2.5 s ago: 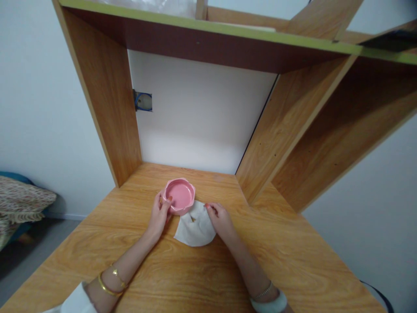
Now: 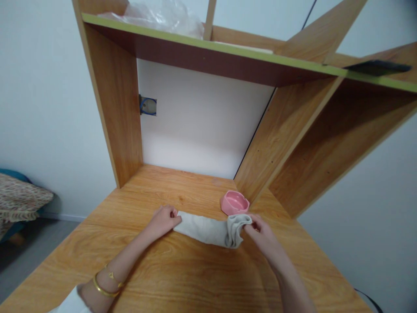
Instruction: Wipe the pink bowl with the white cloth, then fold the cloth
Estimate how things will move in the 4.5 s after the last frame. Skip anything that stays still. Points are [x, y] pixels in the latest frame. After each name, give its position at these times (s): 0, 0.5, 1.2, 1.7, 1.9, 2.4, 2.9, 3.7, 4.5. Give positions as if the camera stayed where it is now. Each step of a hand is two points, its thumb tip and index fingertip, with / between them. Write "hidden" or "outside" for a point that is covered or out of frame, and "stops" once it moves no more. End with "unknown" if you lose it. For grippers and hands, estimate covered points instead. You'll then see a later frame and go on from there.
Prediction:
white cloth: [212, 230] [212, 239] [218, 243] [206, 236] [191, 233] [198, 230] [191, 233] [241, 229] [243, 229]
left hand: [178, 218]/[177, 222] [173, 215]/[173, 212] [200, 247]/[215, 250] [188, 222]/[196, 220] [175, 211]/[179, 211] [174, 204]/[176, 209] [178, 210]/[175, 219] [179, 210]/[174, 219] [179, 213]/[186, 208]
right hand: [243, 226]/[239, 226] [251, 236]/[246, 229] [253, 244]/[256, 224] [214, 217]/[214, 194] [197, 216]/[194, 194] [172, 221]/[171, 199] [212, 225]/[213, 213] [256, 229]/[258, 219] [190, 227]/[191, 212]

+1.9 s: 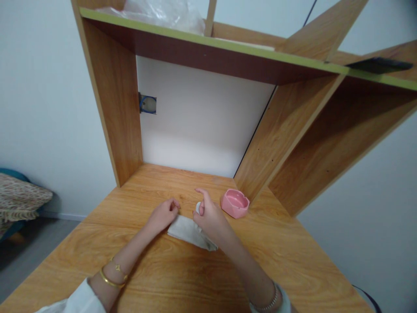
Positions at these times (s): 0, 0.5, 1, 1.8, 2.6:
white cloth: [192, 231] [199, 228] [191, 230] [241, 227] [243, 227]
left hand: [176, 209]/[180, 209] [175, 202]/[176, 208] [179, 208]/[175, 217] [179, 208]/[175, 218] [179, 211]/[186, 206]
right hand: [197, 214]/[195, 192] [173, 219]/[172, 197] [212, 223]/[213, 212] [256, 226]/[258, 217] [190, 225]/[192, 210]

